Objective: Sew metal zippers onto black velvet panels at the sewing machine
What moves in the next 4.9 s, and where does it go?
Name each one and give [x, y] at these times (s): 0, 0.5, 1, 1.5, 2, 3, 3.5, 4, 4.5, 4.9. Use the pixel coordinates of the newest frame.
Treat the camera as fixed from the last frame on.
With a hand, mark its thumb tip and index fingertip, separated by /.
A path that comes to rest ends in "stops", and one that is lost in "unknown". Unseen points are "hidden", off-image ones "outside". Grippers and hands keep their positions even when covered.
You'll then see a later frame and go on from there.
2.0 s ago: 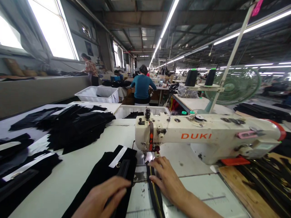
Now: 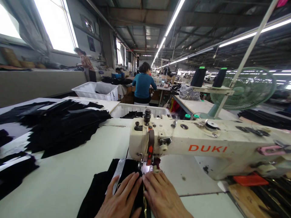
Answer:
black velvet panel with white strip: [114, 194] [113, 191] [114, 188] [113, 189] [111, 203] [105, 215] outside outside outside [104, 217]
black metal zipper: [145, 203] [145, 199] [145, 196] [145, 195] [145, 212] outside outside outside outside outside
left hand: [136, 203]/[142, 181] [135, 196]/[144, 175] [134, 193]/[143, 173] [132, 195]/[144, 177] outside/[144, 190] outside outside outside outside outside
right hand: [143, 187]/[140, 177] [143, 179]/[141, 169] [143, 177]/[142, 167] [147, 180]/[141, 171] [157, 201]/[144, 186] outside outside outside [151, 199]/[148, 191] [163, 186]/[149, 179]

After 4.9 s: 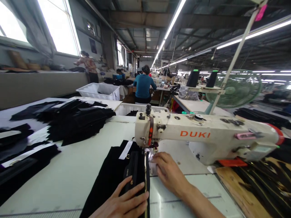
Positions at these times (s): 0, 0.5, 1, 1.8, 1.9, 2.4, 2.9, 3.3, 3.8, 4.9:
black velvet panel with white strip: [117, 180] [119, 171] [121, 165] [121, 171] [120, 169] [120, 171] [120, 158] [121, 153] [122, 148] [122, 142]
black metal zipper: [146, 185] [146, 172] [145, 168] [147, 186] [145, 183] [146, 179] [145, 166] [144, 162] [144, 157] [143, 153]
right hand: [161, 166]/[149, 160] [152, 169]/[140, 162] [152, 157]/[145, 156] [150, 152]/[147, 153] [148, 149]/[146, 150] [153, 159]/[149, 154] [151, 168]/[142, 159] [154, 170]/[144, 165] [154, 170]/[143, 165] [153, 165]/[143, 158]

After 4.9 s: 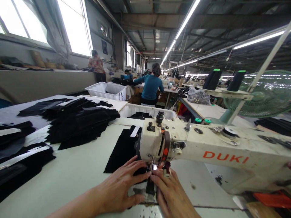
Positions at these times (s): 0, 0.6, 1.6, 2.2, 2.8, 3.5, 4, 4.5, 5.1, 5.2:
black velvet panel with white strip: [125, 153] [119, 197] [183, 200] [183, 200] [182, 213] [182, 209] [182, 207] [181, 205] stops
black metal zipper: [150, 170] [134, 164] [149, 201] [150, 200] [146, 212] [149, 206] [149, 204] stops
plain black velvet panel: hidden hidden [91, 119] [89, 121] [114, 203] [117, 201] [118, 199] [117, 198] stops
left hand: [142, 200]/[153, 174] [135, 178]/[133, 178] [96, 127]/[94, 125] [96, 115]/[94, 113] [145, 216]/outside [140, 209]/[158, 191] [140, 206]/[160, 197] [140, 205]/[154, 194] [139, 206]/[151, 188] [139, 207]/[150, 188]
right hand: [162, 188]/[150, 177] [156, 196]/[144, 189] [163, 210]/[152, 193] [163, 210]/[153, 192] outside/[142, 217] outside/[147, 209] outside/[148, 210] outside/[148, 209] [156, 199]/[150, 186] [156, 199]/[149, 186]

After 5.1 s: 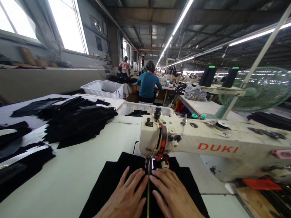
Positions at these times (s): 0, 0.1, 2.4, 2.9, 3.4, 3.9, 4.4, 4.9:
black velvet panel with white strip: [177, 191] [177, 191] [188, 202] [189, 213] [191, 214] [188, 216] [187, 217] [187, 215]
black metal zipper: [149, 193] [149, 192] [154, 197] [153, 200] [154, 201] [152, 204] stops
plain black velvet panel: [118, 189] [118, 188] [120, 205] [112, 210] [110, 215] [110, 213] [113, 214] [113, 212]
left hand: [139, 196]/[150, 179] [139, 197]/[149, 179] outside outside outside outside outside outside
right hand: [155, 188]/[149, 177] [154, 188]/[148, 177] outside/[150, 214] outside outside outside outside outside

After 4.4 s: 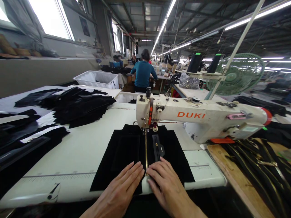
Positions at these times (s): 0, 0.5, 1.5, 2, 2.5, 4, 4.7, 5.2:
black velvet panel with white strip: [168, 156] [168, 155] [168, 155] [165, 147] [163, 141] [163, 136] [164, 135] [164, 132]
black metal zipper: [146, 153] [146, 152] [146, 151] [145, 144] [145, 137] [143, 135] stops
plain black velvet panel: [121, 157] [120, 157] [121, 156] [122, 147] [123, 139] [125, 132] stops
right hand: [150, 179]/[143, 172] [148, 173]/[143, 175] [148, 172]/[144, 173] unknown

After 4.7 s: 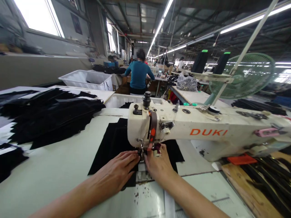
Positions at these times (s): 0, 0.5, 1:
right hand: [147, 153]/[144, 150] [146, 160]/[144, 158] [144, 159]/[141, 158]

